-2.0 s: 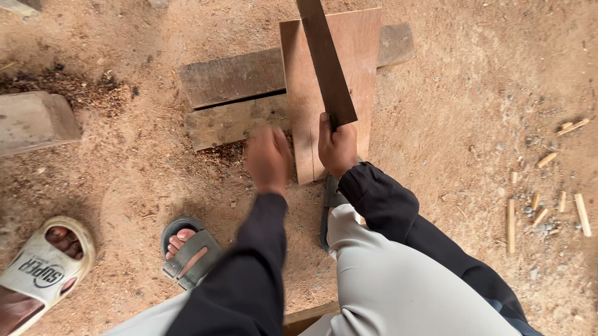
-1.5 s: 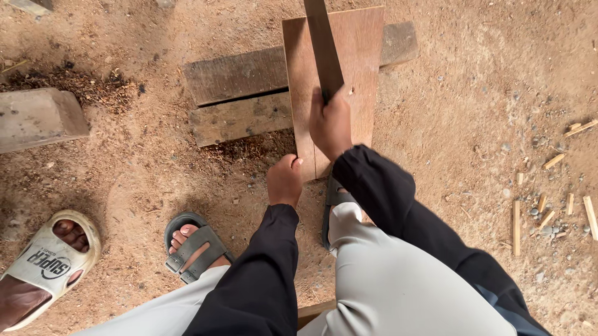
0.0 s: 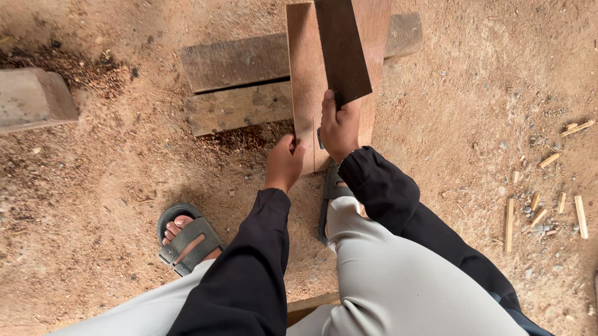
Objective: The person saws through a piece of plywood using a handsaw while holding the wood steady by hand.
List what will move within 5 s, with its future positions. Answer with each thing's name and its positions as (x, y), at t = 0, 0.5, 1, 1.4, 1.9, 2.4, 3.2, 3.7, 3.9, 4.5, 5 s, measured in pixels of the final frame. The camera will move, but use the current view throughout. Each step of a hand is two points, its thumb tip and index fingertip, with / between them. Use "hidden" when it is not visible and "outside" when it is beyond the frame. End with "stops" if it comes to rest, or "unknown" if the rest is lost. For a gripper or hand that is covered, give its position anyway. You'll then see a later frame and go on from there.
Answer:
handsaw with a dark blade: (343, 54) (332, 51) (329, 35) (329, 27) (326, 6) (364, 6) (330, 34) (330, 18) (337, 20) (337, 4) (350, 49)
left hand: (302, 146)/(297, 149) (303, 142)/(293, 153) (303, 142)/(294, 153) (302, 142)/(292, 154) (304, 139)/(290, 148) (302, 137)/(291, 149) (302, 139)/(296, 148) (303, 141)/(294, 152) (303, 138)/(291, 148) (302, 139)/(290, 149) (285, 12)/outside
right hand: (327, 94)/(325, 109) (318, 86)/(318, 102) (316, 65)/(318, 73) (317, 65)/(321, 57) (314, 42)/(324, 23) (339, 50)/(348, 39) (321, 77)/(327, 78) (318, 62)/(326, 59) (322, 61)/(329, 57) (324, 53)/(325, 63) (341, 115)/(342, 120)

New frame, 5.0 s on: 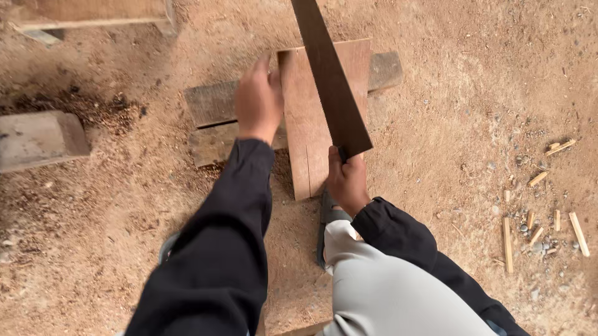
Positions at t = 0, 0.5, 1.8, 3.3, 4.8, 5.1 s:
handsaw with a dark blade: (335, 91) (322, 84) (320, 97) (315, 78) (319, 70) (311, 85)
left hand: (276, 65)/(267, 50) (280, 49)/(283, 51) (277, 52)/(277, 51) (276, 48)/(280, 48) (285, 50)/(283, 46) (285, 53)/(285, 50)
right hand: (331, 148)/(333, 152) (320, 139)/(326, 144) (319, 152)/(326, 155) (314, 138)/(318, 147) (313, 130)/(323, 131) (315, 142)/(324, 150)

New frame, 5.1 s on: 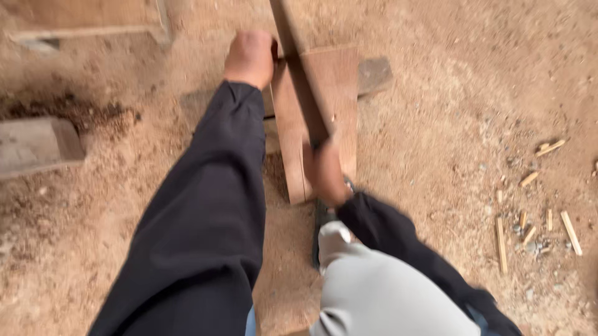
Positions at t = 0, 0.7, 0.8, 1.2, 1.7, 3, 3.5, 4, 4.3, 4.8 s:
handsaw with a dark blade: (303, 86) (312, 103) (307, 90) (303, 86) (301, 82) (309, 103) (305, 80) (310, 88) (308, 73) (305, 74)
right hand: (308, 141)/(317, 150) (312, 156)/(320, 162) (310, 144)/(320, 150) (305, 142)/(315, 140) (300, 136)/(308, 134) (312, 158)/(318, 166) (303, 134)/(310, 135) (313, 148)/(319, 158) (306, 129)/(312, 132) (306, 131)/(310, 134)

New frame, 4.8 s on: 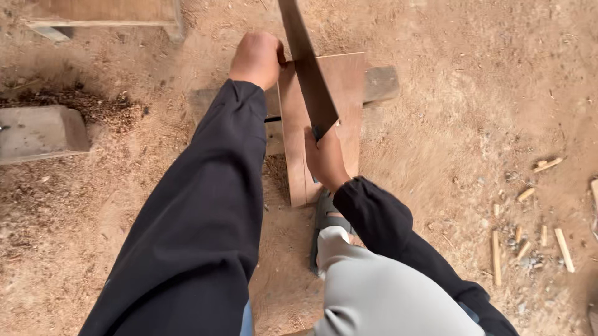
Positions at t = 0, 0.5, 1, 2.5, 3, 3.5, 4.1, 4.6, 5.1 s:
handsaw with a dark blade: (311, 79) (314, 93) (321, 112) (318, 60) (327, 58) (418, 48) (325, 88) (310, 96) (310, 94)
left hand: (279, 61)/(279, 58) (278, 63)/(280, 60) (275, 63)/(282, 60) (288, 65)/(279, 64) (288, 65)/(283, 63) (290, 69)/(285, 60) (292, 64)/(288, 61) (290, 63)/(287, 59) (288, 61)/(288, 58)
right hand: (309, 135)/(313, 138) (311, 151)/(319, 154) (323, 173)/(327, 165) (331, 108)/(337, 99) (338, 114)/(339, 103) (389, 90)/(385, 109) (325, 149)/(322, 147) (311, 140)/(312, 153) (309, 141)/(310, 155)

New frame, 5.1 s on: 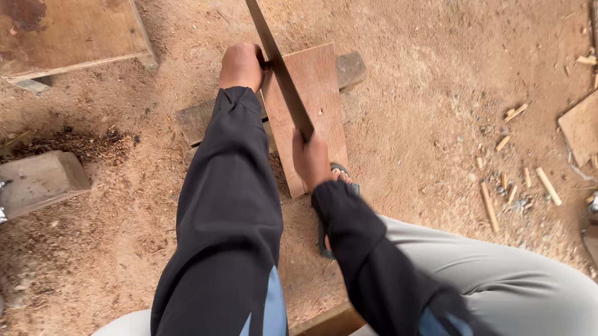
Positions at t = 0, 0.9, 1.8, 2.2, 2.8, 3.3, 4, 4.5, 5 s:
handsaw with a dark blade: (288, 89) (290, 106) (294, 116) (291, 106) (295, 110) (290, 110) (287, 88) (291, 112) (295, 116)
right hand: (297, 130)/(301, 145) (304, 160)/(324, 167) (304, 163)/(310, 169) (304, 150)/(314, 159) (309, 157)/(312, 165) (301, 157)/(307, 174) (295, 129)/(299, 141) (301, 155)/(306, 160) (302, 162)/(307, 171)

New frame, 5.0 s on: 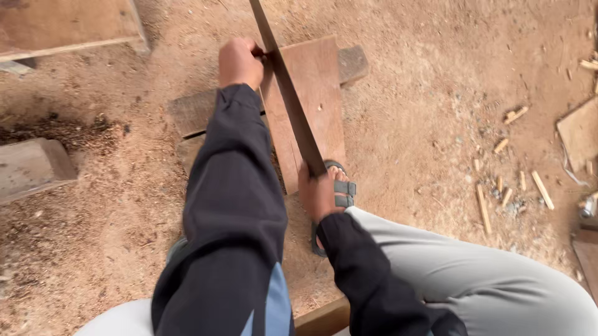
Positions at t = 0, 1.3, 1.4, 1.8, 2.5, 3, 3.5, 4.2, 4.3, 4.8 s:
handsaw with a dark blade: (295, 112) (293, 80) (291, 93) (292, 95) (290, 87) (288, 88) (291, 119) (290, 95) (296, 127) (297, 125)
right hand: (300, 161)/(304, 169) (298, 148)/(305, 152) (299, 141)/(307, 144) (301, 148)/(305, 155) (295, 132)/(301, 139) (296, 141)/(300, 148) (302, 166)/(308, 163) (300, 145)/(303, 155) (306, 178)/(305, 182) (306, 178)/(310, 176)

